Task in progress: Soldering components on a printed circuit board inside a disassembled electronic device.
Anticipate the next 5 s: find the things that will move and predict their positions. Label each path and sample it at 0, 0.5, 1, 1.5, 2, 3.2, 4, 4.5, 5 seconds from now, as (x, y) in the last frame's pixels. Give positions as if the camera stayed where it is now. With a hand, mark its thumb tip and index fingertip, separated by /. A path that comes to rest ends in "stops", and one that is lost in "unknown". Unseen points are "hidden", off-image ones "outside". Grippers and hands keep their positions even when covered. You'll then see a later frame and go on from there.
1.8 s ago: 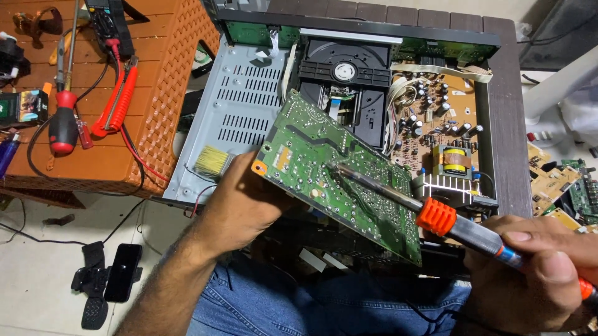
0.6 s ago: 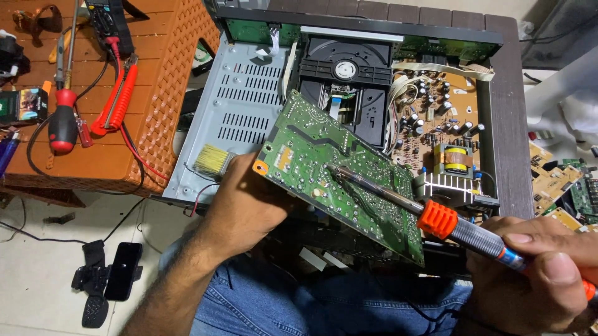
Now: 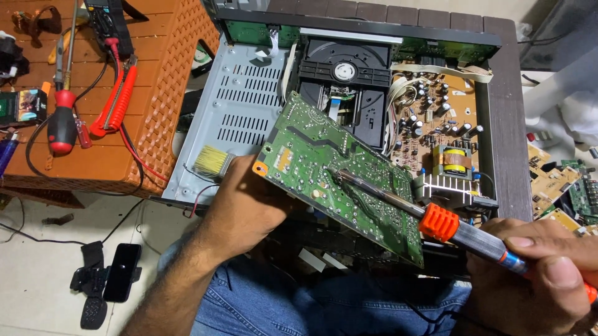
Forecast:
left hand: (285, 201)/(276, 204) (284, 203)/(279, 202) (281, 203)/(276, 205) (286, 202)/(280, 203) (278, 206)/(277, 190) (293, 202)/(289, 192) (297, 196)/(297, 191) (282, 205)/(275, 197) (278, 210)/(278, 197)
right hand: (553, 262)/(515, 248) (568, 265)/(523, 251) (555, 266)/(512, 252) (559, 265)/(520, 257) (552, 264)/(512, 252) (563, 266)/(517, 248) (569, 272)/(525, 255) (564, 268)/(519, 250) (563, 266)/(520, 243)

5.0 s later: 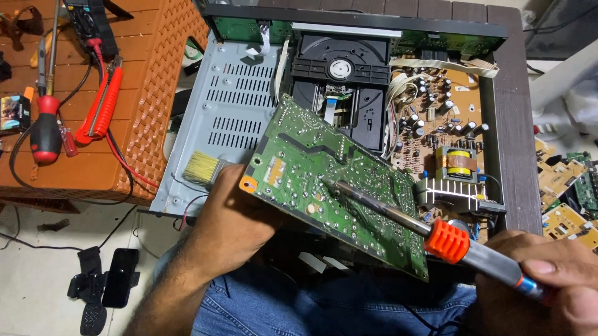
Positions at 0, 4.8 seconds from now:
soldering iron with orange and black handle: (462, 249) (466, 270)
left hand: (270, 221)/(269, 207) (301, 208)/(302, 206)
right hand: (580, 293)/(531, 265) (520, 278)/(492, 298)

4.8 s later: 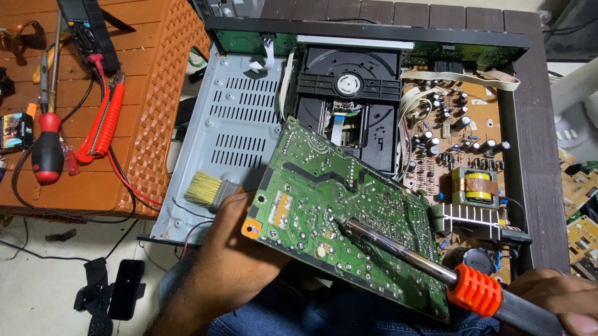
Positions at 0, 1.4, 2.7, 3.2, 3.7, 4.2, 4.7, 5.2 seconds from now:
green printed circuit board: (345, 216) (344, 218) (363, 215) (379, 222) (357, 227) (348, 230) (337, 274) (332, 290)
soldering iron with orange and black handle: (486, 297) (492, 305) (565, 274) outside (490, 219) (473, 218) (472, 214) (467, 218)
left hand: (309, 237)/(310, 236) (308, 237)/(309, 238) (298, 236)/(294, 226) (334, 243)/(331, 232) (336, 254)/(328, 261) (317, 252)/(284, 247) (320, 254)/(195, 278) (331, 265)/(228, 262)
right hand: (548, 310)/(515, 328) (522, 331)/(514, 328) outside outside (506, 314)/(541, 276) (477, 292)/(512, 276) (476, 288)/(513, 272) (471, 285)/(511, 271)

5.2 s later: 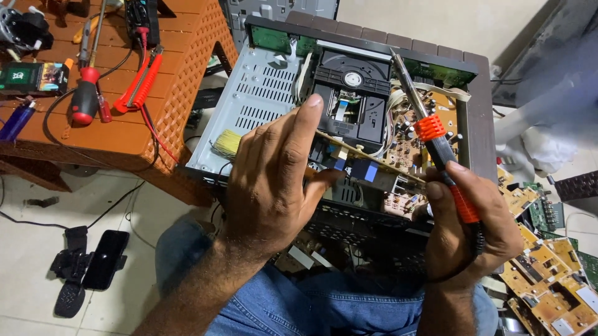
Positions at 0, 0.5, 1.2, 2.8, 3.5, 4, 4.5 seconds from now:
green printed circuit board: (355, 158) (353, 158) (352, 169) (354, 143) (350, 135) stops
soldering iron with orange and black handle: (433, 138) (431, 139) (428, 146) (432, 265) (410, 255) stops
left hand: (347, 163)/(311, 111) (345, 164)/(308, 111) (320, 181)/(281, 129) (297, 179)/(299, 125) (295, 168)/(285, 116) stops
right hand: (432, 183)/(455, 169) (430, 184)/(453, 169) (430, 193)/(451, 180) (462, 307)/(439, 292) (446, 302)/(446, 275) (444, 300)/(444, 274) (444, 297)/(447, 270)

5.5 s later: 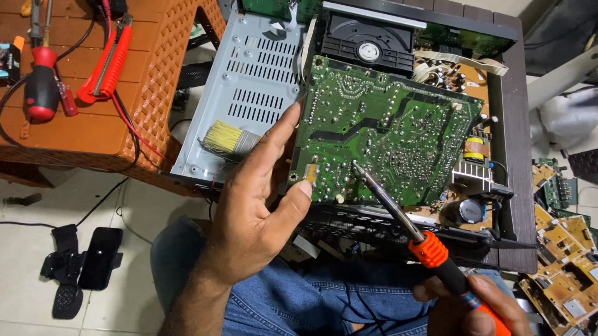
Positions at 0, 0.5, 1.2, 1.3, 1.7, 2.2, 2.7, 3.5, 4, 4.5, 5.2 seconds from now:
soldering iron with orange and black handle: (435, 257) (436, 257) (437, 266) (440, 265) (434, 262) (432, 262) (433, 261) (445, 259) (443, 246) (441, 246) (439, 241)
right hand: (480, 318)/(480, 278) (483, 316)/(482, 279) (485, 323)/(485, 293) (487, 321)/(485, 291) (479, 319)/(478, 287) (476, 318)/(474, 284) (474, 315)/(474, 281) (493, 322)/(490, 283) (487, 310)/(480, 274) (487, 301)/(478, 268) (482, 295)/(473, 264)

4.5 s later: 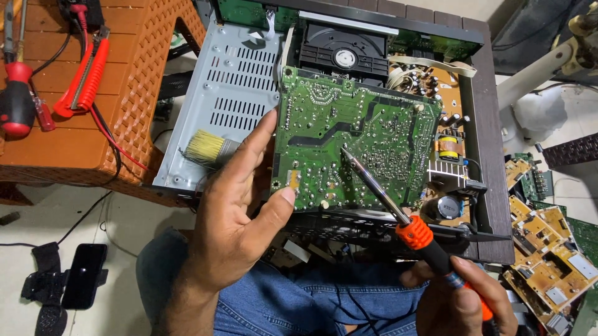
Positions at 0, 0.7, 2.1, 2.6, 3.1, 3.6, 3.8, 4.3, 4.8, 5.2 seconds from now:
soldering iron with orange and black handle: (422, 242) (420, 238) (413, 233) (414, 230) (412, 233) (418, 232) (414, 233) (415, 235) stops
left hand: (289, 192)/(272, 117) (290, 191)/(273, 116) (297, 186)/(278, 110) stops
right hand: (466, 293)/(457, 261) (461, 287)/(453, 258) (439, 276)/(441, 252) (443, 274)/(443, 252) (439, 277)/(436, 253) (445, 281)/(445, 256) (441, 280)/(441, 255) (445, 281)/(443, 256) stops

